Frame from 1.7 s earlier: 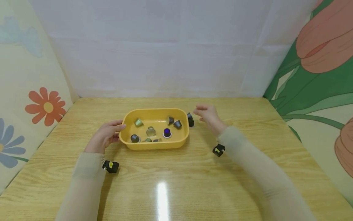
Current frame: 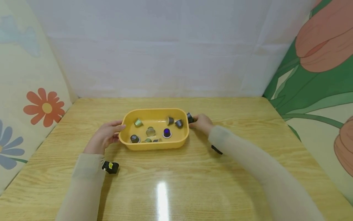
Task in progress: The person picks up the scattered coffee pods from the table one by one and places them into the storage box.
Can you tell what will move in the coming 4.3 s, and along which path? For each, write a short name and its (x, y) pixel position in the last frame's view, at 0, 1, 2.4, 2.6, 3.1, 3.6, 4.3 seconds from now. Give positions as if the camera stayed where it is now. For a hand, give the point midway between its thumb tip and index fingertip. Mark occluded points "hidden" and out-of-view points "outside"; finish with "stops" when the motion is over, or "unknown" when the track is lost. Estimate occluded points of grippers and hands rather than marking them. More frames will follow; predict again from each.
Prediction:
black coffee pod: (191, 120) (193, 119) (201, 117) (202, 117) (199, 116) (195, 117) (185, 120)
right hand: (182, 123) (185, 121) (194, 117) (194, 117) (192, 116) (187, 117) (177, 121)

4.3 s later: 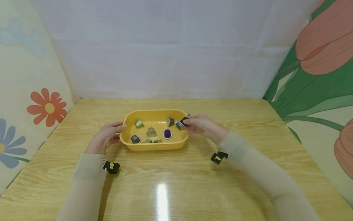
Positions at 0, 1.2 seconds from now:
black coffee pod: (185, 122) (168, 118)
right hand: (177, 122) (161, 118)

